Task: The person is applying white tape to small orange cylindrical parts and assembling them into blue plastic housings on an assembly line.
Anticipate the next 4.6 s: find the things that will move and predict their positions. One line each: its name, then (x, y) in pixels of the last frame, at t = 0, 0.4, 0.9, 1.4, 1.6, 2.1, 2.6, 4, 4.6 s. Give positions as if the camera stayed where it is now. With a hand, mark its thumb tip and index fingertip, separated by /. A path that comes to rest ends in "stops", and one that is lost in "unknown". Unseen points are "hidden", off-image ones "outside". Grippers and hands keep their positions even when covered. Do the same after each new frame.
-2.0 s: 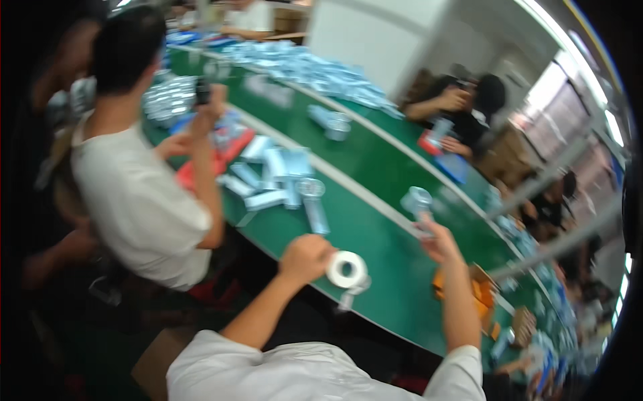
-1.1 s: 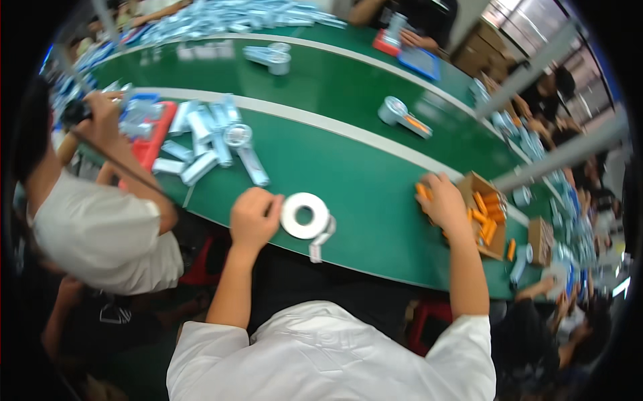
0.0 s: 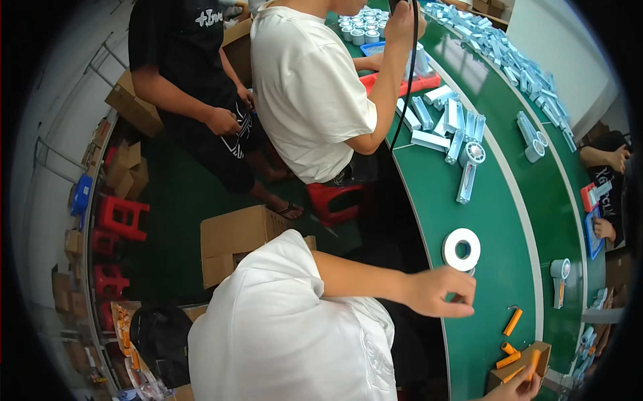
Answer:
white tape roll: (462, 250) (462, 250) (462, 250) (462, 250) (462, 250) (462, 250) (462, 250) (462, 242) (471, 278)
orange cylindrical battery: (533, 363) (468, 318) (457, 304) (457, 296) (461, 296) (449, 309) (457, 331) (473, 326) (485, 302)
left hand: (462, 313)/(458, 310) (469, 331)/(485, 326) (458, 318)/(480, 300) (449, 308)/(468, 297) (453, 309)/(471, 296) (457, 307)/(459, 300) (441, 343)/(458, 340) (440, 251)/(451, 245) (454, 294)/(461, 277)
right hand: (536, 370)/(531, 368) (464, 323)/(463, 332) (455, 310)/(483, 297) (468, 325)/(492, 307) (468, 318)/(492, 305) (459, 319)/(463, 318) (458, 347)/(464, 343) (462, 330)/(487, 319) (476, 308)/(500, 288)

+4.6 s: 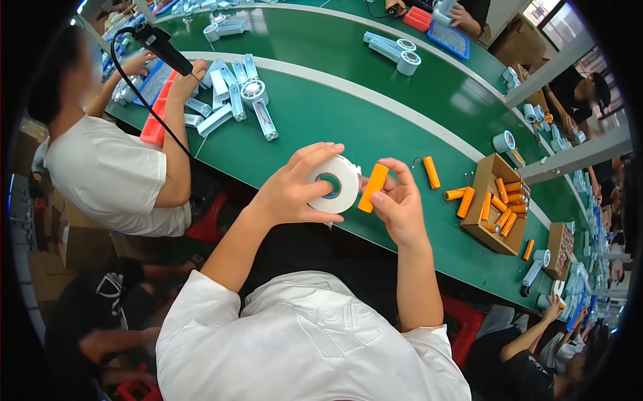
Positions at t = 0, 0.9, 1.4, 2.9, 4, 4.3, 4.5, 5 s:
white tape roll: (332, 185) (315, 154) (338, 207) (344, 205) (302, 168) stops
orange cylindrical battery: (374, 187) (338, 227) (372, 210) (437, 147) (401, 193) (399, 191) (410, 196) (430, 217)
light blue fan housing: (259, 107) (259, 107) (259, 107) (259, 107) (279, 98) (298, 111) (305, 115) (386, 199)
left hand: (339, 209)/(324, 192) (336, 188)/(319, 163) (324, 219)/(327, 205) (344, 238)/(345, 213) (258, 105)/(264, 103) (272, 113)/(280, 112) (281, 117)/(286, 113) (368, 190)/(367, 190)
right hand: (369, 200)/(377, 163) (337, 239)/(348, 200) (371, 220)/(370, 185) (424, 149)/(453, 139) (390, 202)/(412, 177) (390, 200)/(412, 175) (399, 203)/(422, 180) (415, 224)/(445, 218)

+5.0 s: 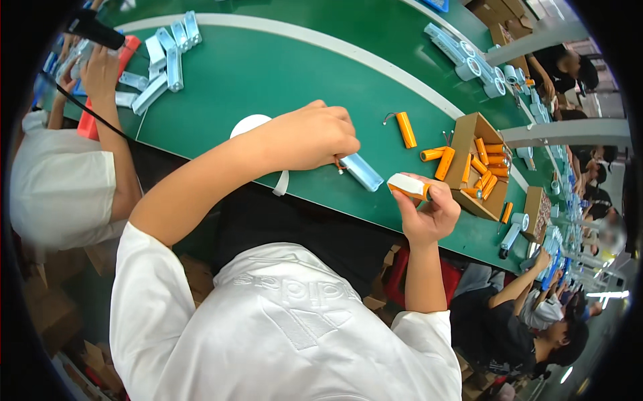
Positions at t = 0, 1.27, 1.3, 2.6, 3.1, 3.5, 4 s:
orange cylindrical battery: (409, 186) (391, 179) (391, 180) (369, 174) (362, 164) (348, 165) (373, 166)
light blue fan housing: (357, 167) (357, 170) (358, 170) (357, 172) (358, 162) (352, 170) (370, 167)
left hand: (334, 155)/(332, 155) (341, 158)/(336, 159) (341, 158)/(337, 160) (333, 158)/(341, 160) (335, 156)/(342, 161) (323, 158)/(336, 162) (326, 146)/(342, 144)
right hand: (390, 192)/(427, 189) (383, 187)/(403, 173) (381, 187)/(397, 174) (376, 177)/(381, 145) (365, 172)/(362, 166) (349, 167)/(346, 164) (378, 165)/(375, 160)

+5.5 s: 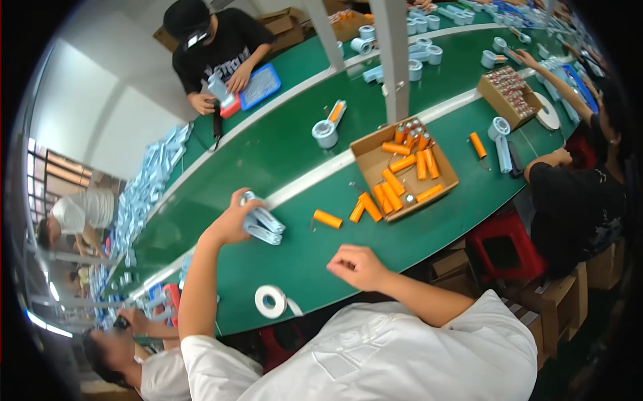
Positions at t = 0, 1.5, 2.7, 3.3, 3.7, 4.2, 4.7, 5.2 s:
white tape roll: (270, 301) (270, 301) (270, 301) (270, 301) (270, 301) (270, 301) (268, 297) (260, 311)
orange cylindrical battery: (328, 219) (328, 219) (333, 275) (334, 316) (335, 323) (334, 320) (355, 273) (319, 302)
light blue fan housing: (258, 227) (255, 246) stops
light blue fan housing: (263, 214) (264, 227) stops
left hand: (246, 236)/(263, 207) (417, 249)/(424, 252) (320, 295)/(315, 280) (338, 324)/(332, 307) (338, 330)/(335, 315) (333, 330)/(332, 313) (269, 318)/(266, 306) (283, 330)/(263, 323)
right hand: (332, 267)/(335, 269) (346, 285)/(346, 285) (328, 278)/(320, 278) (338, 324)/(326, 313) (345, 330)/(326, 313) (337, 324)/(323, 321) (348, 287)/(342, 259) (316, 317)/(295, 291)

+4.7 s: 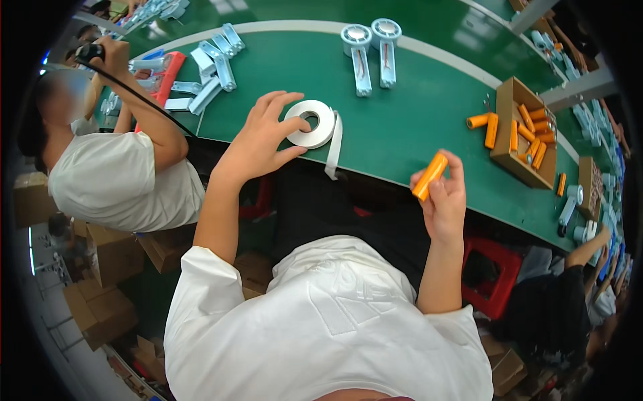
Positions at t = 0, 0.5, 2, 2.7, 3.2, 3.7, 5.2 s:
white tape roll: (309, 123) (339, 119) (354, 203) (359, 147) (370, 156) (310, 123) (303, 116)
orange cylindrical battery: (430, 176) (389, 171) (394, 207) (395, 110) (418, 113) (448, 130) (443, 146)
light blue fan housing: (359, 57) (359, 57) (359, 57) (359, 57) (359, 57) (359, 57) (368, 102)
left hand: (285, 149)/(299, 132) (341, 169)/(335, 135) (332, 214)/(337, 201) (368, 182)/(362, 151) (375, 196)/(369, 169) (308, 138)/(308, 116) (344, 87)/(350, 86)
right hand: (428, 183)/(439, 151) (380, 186)/(386, 136) (393, 223)/(386, 185) (383, 120)/(401, 88) (394, 122)/(442, 106) (457, 139)/(466, 120) (456, 153)/(464, 131)

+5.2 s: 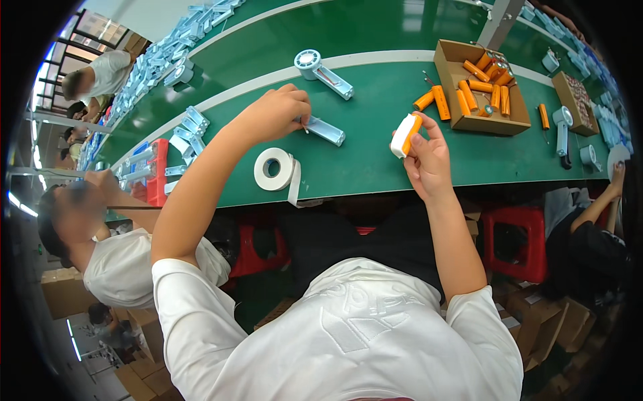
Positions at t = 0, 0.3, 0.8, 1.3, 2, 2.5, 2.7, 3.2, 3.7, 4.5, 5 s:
orange cylindrical battery: (407, 135) (424, 159) (392, 167) (366, 158) (373, 165) (377, 170) hidden hidden hidden hidden hidden
light blue fan housing: (320, 127) (358, 155) (363, 158) (351, 151) (359, 158) (368, 167) (361, 173) (349, 163) (344, 165) (384, 19) hidden
left hand: (296, 123)/(300, 120) (333, 154)/(333, 152) (345, 156)/(343, 157) (344, 155)/(341, 154) (346, 154)/(345, 152) (346, 161)/(339, 166) (348, 168)/(340, 173) (339, 172)/(329, 176) (339, 179)/(333, 181) (373, 214)/(371, 211) (334, 165)/(321, 150)
right hand: (412, 137)/(416, 113) (415, 163)/(445, 148) (388, 173)/(401, 167) (375, 163)/(362, 145) (380, 166)/(362, 145) (363, 158)/(360, 147) (362, 161)/(357, 166) (359, 164)/(356, 178) (355, 168)/(358, 182) (396, 27)/(399, 13) (395, 240)/(390, 235)

